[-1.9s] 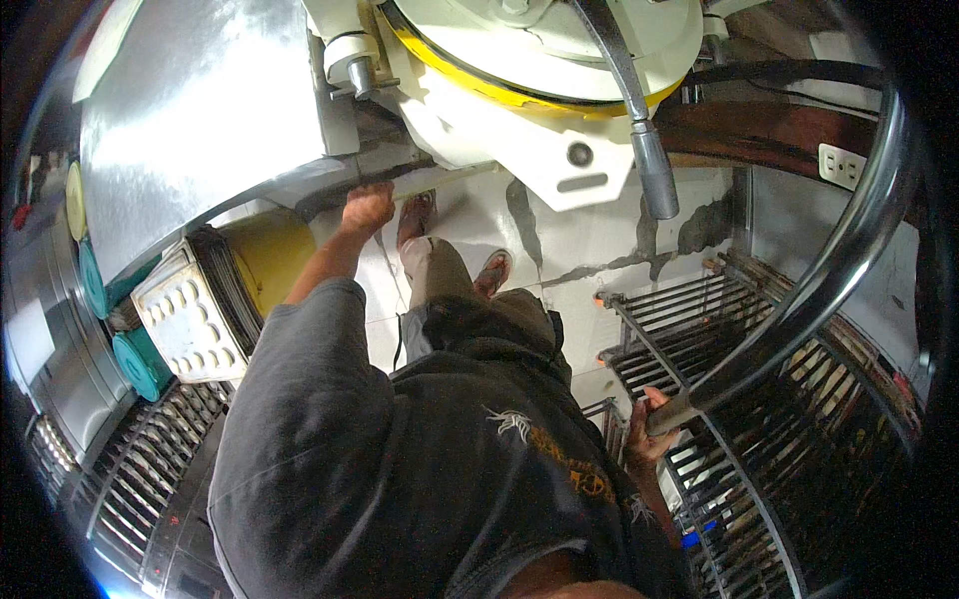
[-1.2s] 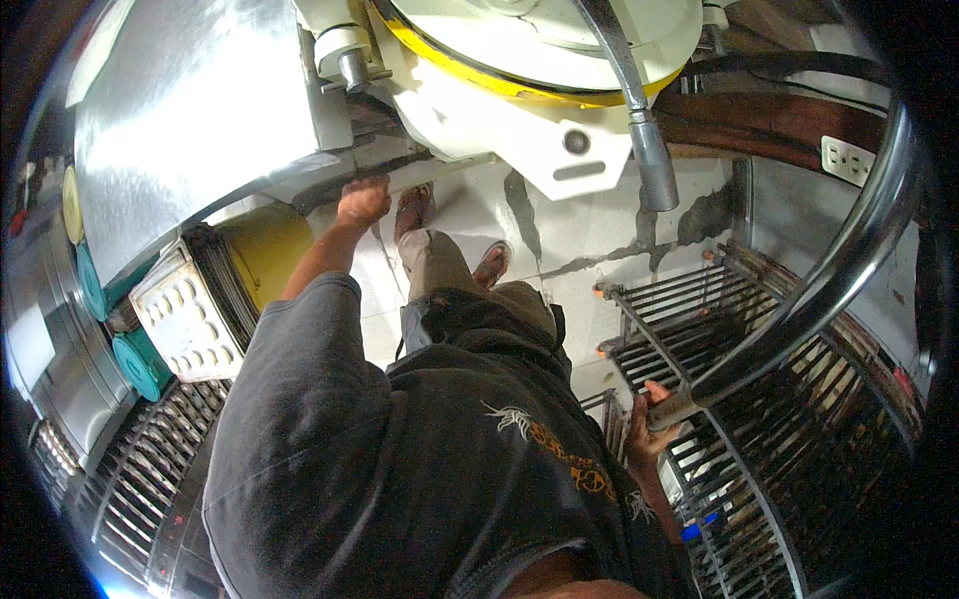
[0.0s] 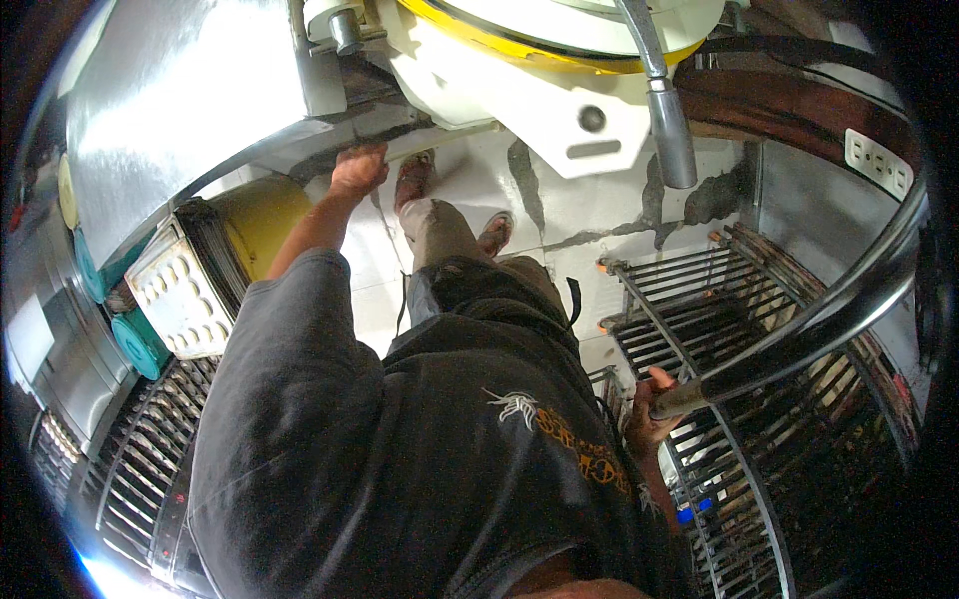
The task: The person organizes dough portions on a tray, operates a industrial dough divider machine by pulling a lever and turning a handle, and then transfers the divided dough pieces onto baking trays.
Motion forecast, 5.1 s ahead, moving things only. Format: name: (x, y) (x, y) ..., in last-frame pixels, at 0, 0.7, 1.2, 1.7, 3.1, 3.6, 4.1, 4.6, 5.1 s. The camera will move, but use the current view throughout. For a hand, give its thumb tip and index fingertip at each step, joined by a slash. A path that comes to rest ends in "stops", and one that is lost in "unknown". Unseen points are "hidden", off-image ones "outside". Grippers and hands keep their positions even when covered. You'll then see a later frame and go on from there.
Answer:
long curved steel lever: (851, 297) (853, 325) (838, 327) (806, 224) hidden hidden hidden hidden hidden
white dough divider plate: (562, 102) (562, 102) (562, 102) (562, 102) (562, 102) (562, 102) (562, 102) (542, 103) (558, 230)
left hand: (383, 170)/(378, 152) (383, 166)/(378, 149) (385, 165)/(378, 150) (465, 134)/(443, 117) (274, 97)/(260, 99) (277, 76)/(260, 77) (283, 82)/(269, 80) (370, 144)/(388, 140) (410, 212)/(439, 194)
right hand: (642, 384)/(652, 373) (639, 387)/(649, 377) (643, 386)/(658, 371) (653, 362)/(660, 355) unknown

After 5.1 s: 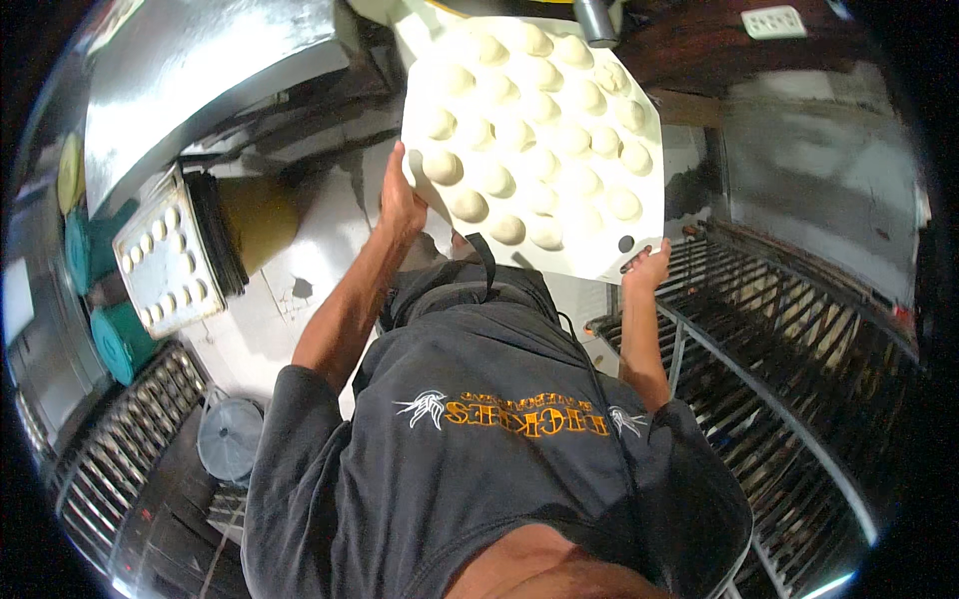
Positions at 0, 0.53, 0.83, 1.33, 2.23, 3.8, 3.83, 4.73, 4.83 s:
white dough divider plate: (532, 142) (301, 141) (206, 105) (165, 100) (120, 101) stops
round dough ball: hidden hidden hidden (208, 85) (178, 91) hidden hidden hidden hidden
round dough ball: hidden hidden hidden (213, 50) (176, 59) hidden hidden outside outside
left hand: (399, 145)/(424, 141) (218, 249)/(236, 215) (210, 180)/(224, 168) (173, 196)/(176, 189) (170, 94)/(163, 85) (216, 79)/(211, 71) (218, 74)/(213, 66) (229, 45)/(225, 39) (228, 44)/(224, 41)
right hand: (668, 238)/(649, 244) (520, 96)/(504, 111) (343, 84)/(342, 102) (253, 42)/(258, 12) (178, 66)/(173, 56) (308, 18)/(307, 15) (303, 13)/(300, 11) outside outside

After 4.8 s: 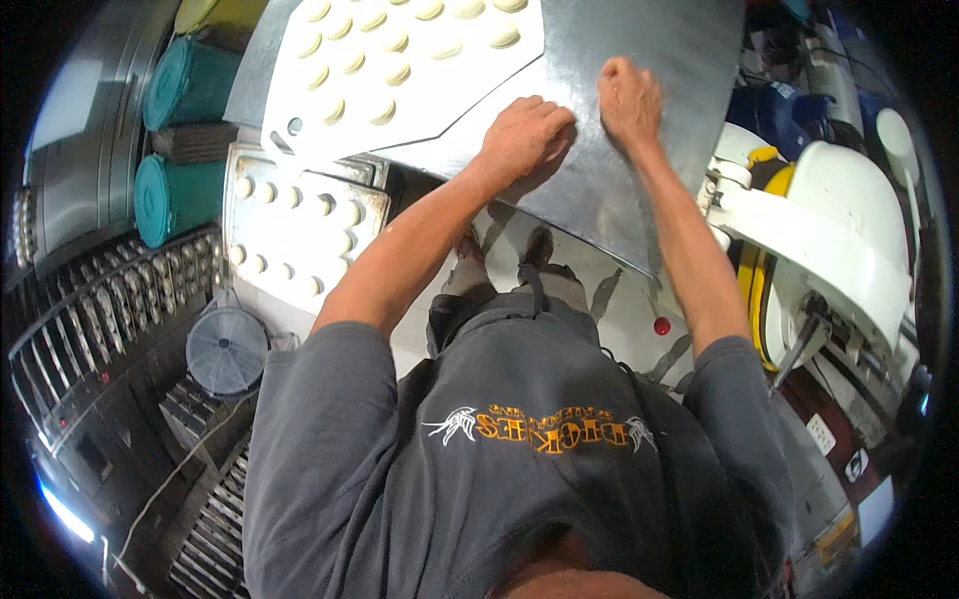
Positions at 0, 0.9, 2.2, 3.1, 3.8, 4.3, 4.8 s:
round dough ball: hidden (496, 167) (511, 152) (483, 161) (489, 150) (495, 147) (501, 144)
round dough ball: (608, 72) (620, 234) hidden (627, 212) (622, 181) (608, 157) (593, 132)
left hand: (560, 140)/(560, 131) (509, 168)/(510, 156) (524, 149)/(523, 141) (501, 161)/(504, 150) (504, 150)/(504, 140) (541, 154)/(541, 139) (564, 145)/(566, 129)
right hand: (607, 92)/(606, 84) (617, 225)/(618, 216) (594, 179)/(596, 175) (623, 207)/(623, 199) (618, 175)/(620, 169) (588, 178)/(589, 172) (589, 138)/(592, 132)

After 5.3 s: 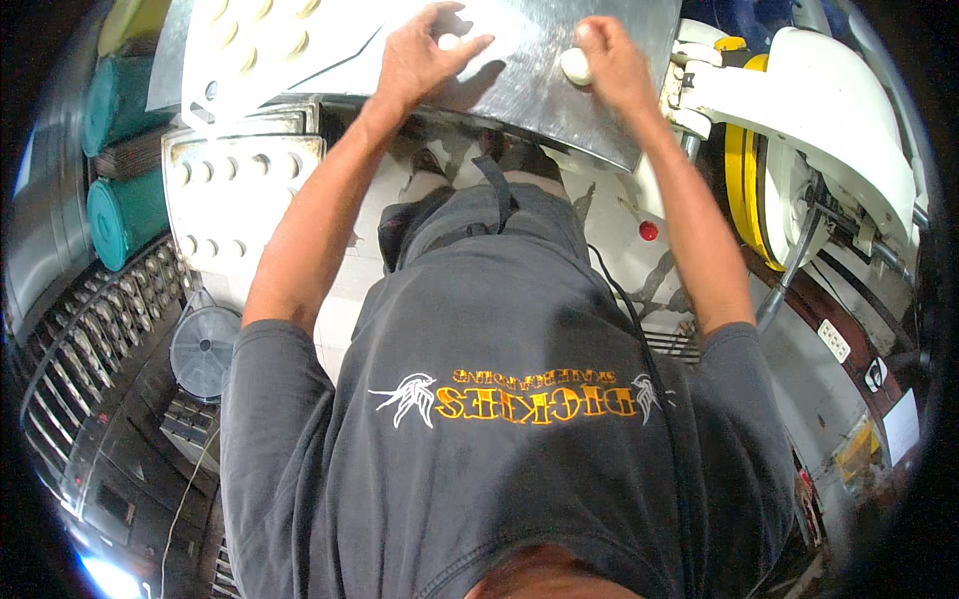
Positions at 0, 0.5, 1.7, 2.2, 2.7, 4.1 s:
round dough ball: (448, 43) hidden (356, 71) (273, 89) (281, 192) (285, 185)
round dough ball: (577, 66) (572, 85) (262, 164) (262, 164) hidden hidden
round dough ball: hidden hidden hidden (352, 14) (252, 187) (259, 183)
left hand: (486, 34)/(467, 11) outside (350, 69)/(356, 66) (251, 114)/(242, 109) (268, 209)/(260, 213) (286, 270)/(273, 271)
right hand: (573, 34)/(579, 27) (551, 19)/outside (381, 11)/(401, 8) (313, 33)/(324, 11) (236, 207)/(232, 186) (250, 142)/(248, 122)

